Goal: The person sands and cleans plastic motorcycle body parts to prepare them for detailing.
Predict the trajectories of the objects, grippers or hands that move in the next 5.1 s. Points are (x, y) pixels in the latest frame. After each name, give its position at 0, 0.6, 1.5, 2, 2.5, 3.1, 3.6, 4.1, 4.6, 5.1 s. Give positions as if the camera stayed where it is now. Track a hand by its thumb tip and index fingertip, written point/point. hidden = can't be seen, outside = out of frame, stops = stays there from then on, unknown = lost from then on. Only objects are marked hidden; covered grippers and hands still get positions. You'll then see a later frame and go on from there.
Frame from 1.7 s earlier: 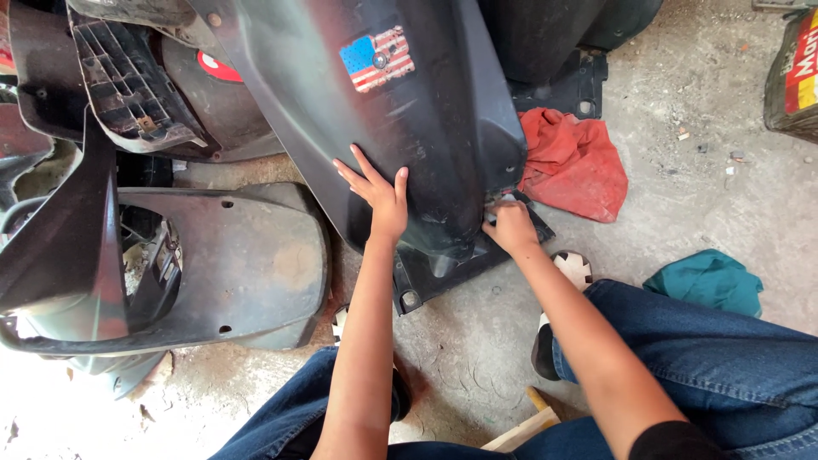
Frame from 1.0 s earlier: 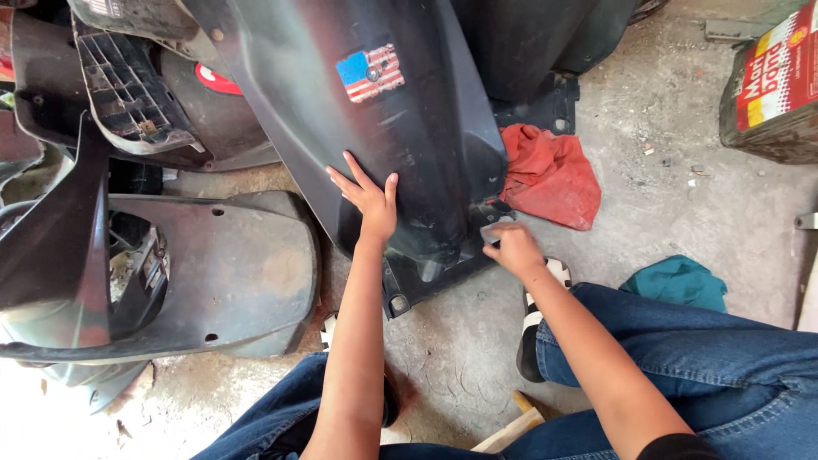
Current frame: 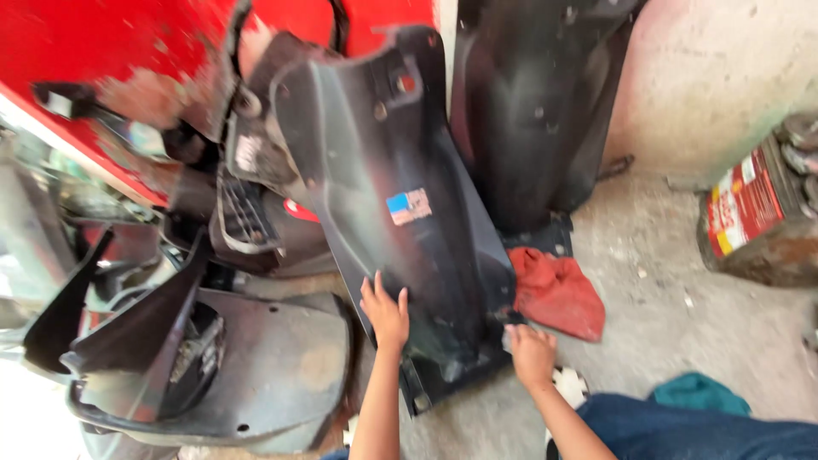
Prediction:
black plastic motorcycle panel with flag sticker: (409, 198) (409, 206) (436, 264) (437, 302) (429, 320) (439, 319) (474, 319) (493, 270) (502, 254) (499, 277)
small folded piece of sandpaper: (510, 339) (520, 260) (532, 292) (527, 303) (520, 306) (524, 291) (484, 223) (450, 233) (470, 225) (472, 230)
left hand: (405, 291)/(375, 273) (363, 287)/(339, 286) (395, 306)/(321, 295) (398, 351)/(322, 321) (511, 433)/(446, 398) (425, 285)/(381, 320) (392, 258)/(347, 295) (418, 218)/(402, 173) (449, 217)/(434, 192) (388, 261)/(380, 221)
right hand: (507, 330)/(516, 334) (506, 261)/(517, 257) (516, 278)/(522, 294) (515, 295)/(524, 305) (505, 299)/(516, 299) (509, 289)/(541, 283) (492, 225)/(489, 211) (454, 255)/(449, 227) (483, 224)/(482, 208) (481, 220)/(473, 212)

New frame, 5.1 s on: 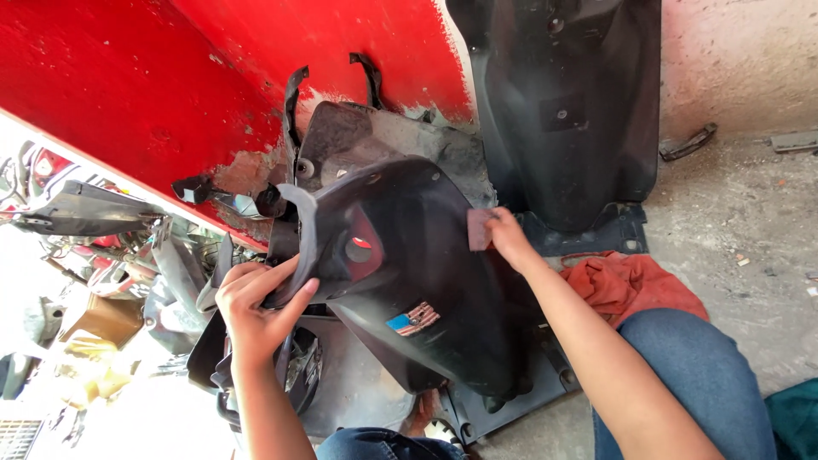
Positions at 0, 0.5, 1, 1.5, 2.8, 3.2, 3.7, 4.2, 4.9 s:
black plastic motorcycle panel with flag sticker: (421, 285) (419, 293) (406, 287) (398, 286) stops
small folded piece of sandpaper: (479, 229) (488, 232) (482, 218) (447, 223) (395, 206) (368, 221) (406, 214) (375, 216) (369, 225)
left hand: (313, 283)/(297, 254) (281, 292)/(252, 234) (293, 240)/(238, 186) (300, 253)/(239, 195) (322, 260)/(262, 189) (316, 259)/(255, 191) (321, 263)/(263, 194) (316, 265)/(261, 196) (313, 266)/(255, 197)
right hand: (486, 218)/(479, 211) (495, 219)/(494, 212) (489, 213)/(494, 205) (454, 239)/(441, 215) (415, 240)/(388, 200) (378, 257)/(372, 215) (409, 229)/(406, 209) (382, 240)/(377, 220) (374, 267)/(373, 223)

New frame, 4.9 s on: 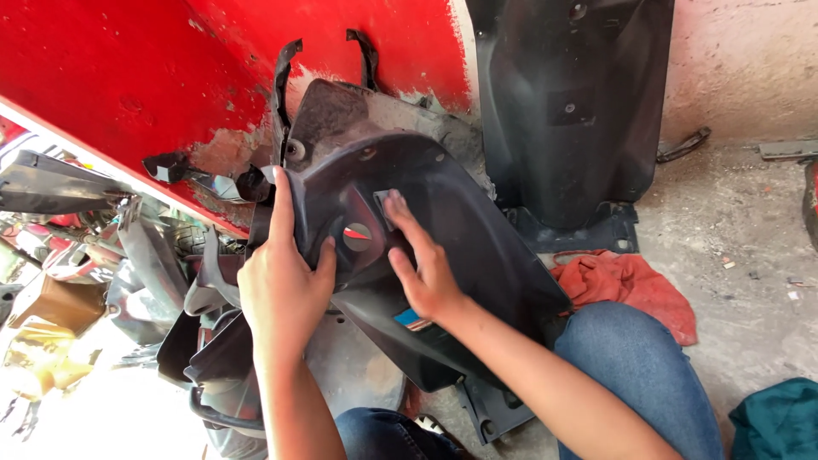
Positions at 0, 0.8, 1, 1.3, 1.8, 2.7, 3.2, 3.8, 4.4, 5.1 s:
small folded piece of sandpaper: (387, 204) (422, 221) (392, 228) (404, 229) (427, 226) (411, 238) (441, 218) (412, 196) (383, 190) (385, 222)
left hand: (329, 246)/(268, 170) (333, 243)/(253, 180) (335, 241)/(253, 175) (333, 234)/(233, 174) (314, 234)/(248, 178) (312, 230)/(249, 175) (312, 233)/(251, 180) (320, 237)/(253, 179) (323, 235)/(256, 176) (327, 224)/(265, 171)
right hand: (392, 249)/(391, 203) (422, 233)/(419, 211) (397, 248)/(390, 234) (400, 249)/(397, 237) (427, 241)/(421, 239) (398, 271)/(405, 229) (423, 249)/(435, 214) (411, 221)/(414, 189) (391, 224)/(393, 185) (390, 270)/(397, 216)

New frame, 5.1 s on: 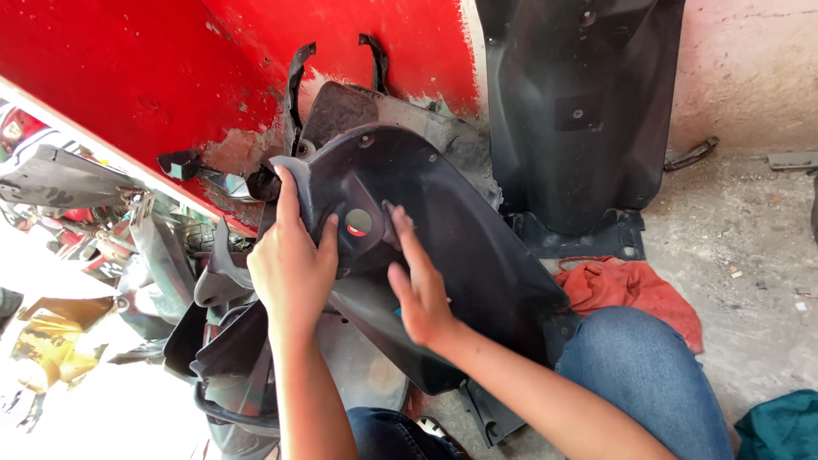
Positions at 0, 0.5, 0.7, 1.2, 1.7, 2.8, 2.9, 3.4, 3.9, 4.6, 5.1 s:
black plastic motorcycle panel with flag sticker: (418, 267) (414, 267) (410, 264) (406, 262) (399, 262) (419, 255) (419, 254) (422, 258) stops
small folded piece of sandpaper: (390, 220) (416, 239) (389, 231) (405, 241) (402, 257) (451, 227) (416, 229) (467, 232) (438, 223) (430, 205) (448, 206)
left hand: (333, 220)/(276, 168) (329, 217)/(274, 169) (329, 213)/(271, 164) (323, 208)/(266, 161) (315, 206)/(255, 161) (311, 216)/(252, 169) (312, 214)/(256, 166) (315, 223)/(258, 174) (318, 217)/(258, 169) (338, 221)/(274, 168) (333, 223)/(272, 171)
right hand: (393, 267)/(401, 214) (398, 274)/(416, 235) (367, 290)/(396, 228) (387, 287)/(403, 243) (402, 288)/(404, 263) (433, 254)/(452, 222) (414, 271)/(425, 226) (450, 253)/(475, 225) (418, 261)/(443, 214) (412, 244)/(428, 199) (434, 233)/(451, 197)

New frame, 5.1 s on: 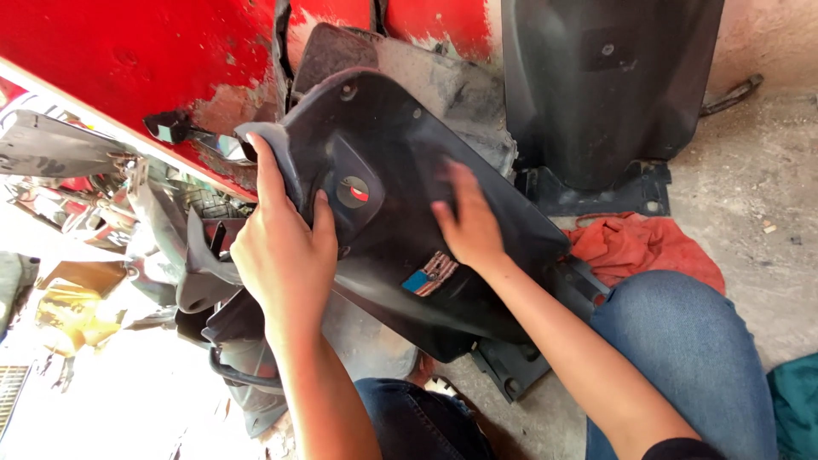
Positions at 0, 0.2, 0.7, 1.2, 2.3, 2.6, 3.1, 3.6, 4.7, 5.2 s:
black plastic motorcycle panel with flag sticker: (424, 238) (419, 233) (415, 233) (414, 233) (411, 239) (408, 243) (401, 219) (401, 216) (408, 233) (415, 228)
small folded piece of sandpaper: (451, 172) (433, 192) (462, 208) (468, 214) (437, 207) (414, 227) (427, 227) (440, 230) (408, 270) (416, 209)
left hand: (320, 197)/(245, 138) (306, 192)/(227, 135) (308, 185)/(233, 130) (308, 186)/(230, 128) (323, 178)/(252, 125) (330, 169)/(264, 118) (331, 124)/(296, 83) (367, 106)/(337, 58) (376, 240)/(325, 220) (372, 226)/(323, 199)
right hand: (436, 203)/(454, 162) (421, 229)/(442, 185) (440, 240)/(464, 203) (444, 241)/(467, 209) (416, 252)/(439, 210) (415, 266)/(423, 229) (430, 263)/(438, 225) (437, 254)/(448, 229) (451, 293)/(411, 272) (451, 213)/(424, 205)

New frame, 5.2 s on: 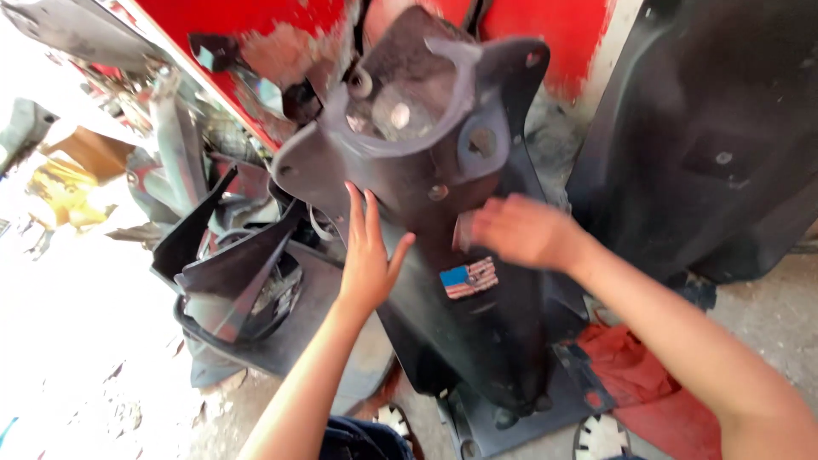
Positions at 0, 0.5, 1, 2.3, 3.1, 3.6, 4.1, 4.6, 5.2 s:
black plastic motorcycle panel with flag sticker: (461, 257) (466, 240) (461, 244) (477, 237) (472, 236) (475, 237) (475, 232) stops
small folded piece of sandpaper: (465, 230) (453, 226) (446, 262) (522, 247) (513, 210) (512, 166) (504, 178) (530, 177) (513, 206)
left hand: (412, 237)/(366, 189) (395, 232)/(380, 184) (402, 240)/(379, 191) (432, 231)/(368, 189) (451, 234)/(362, 193) (453, 235)/(367, 189) (452, 233)/(370, 186) (451, 250)/(374, 186) (449, 247)/(371, 183)
right hand: (503, 248)/(477, 230) (488, 232)/(465, 220) (475, 282)/(457, 261) (524, 266)/(532, 255) (490, 250)/(512, 202) (510, 181)/(518, 159) (493, 215)/(508, 175) (522, 191)/(537, 172) (497, 243)/(517, 203)

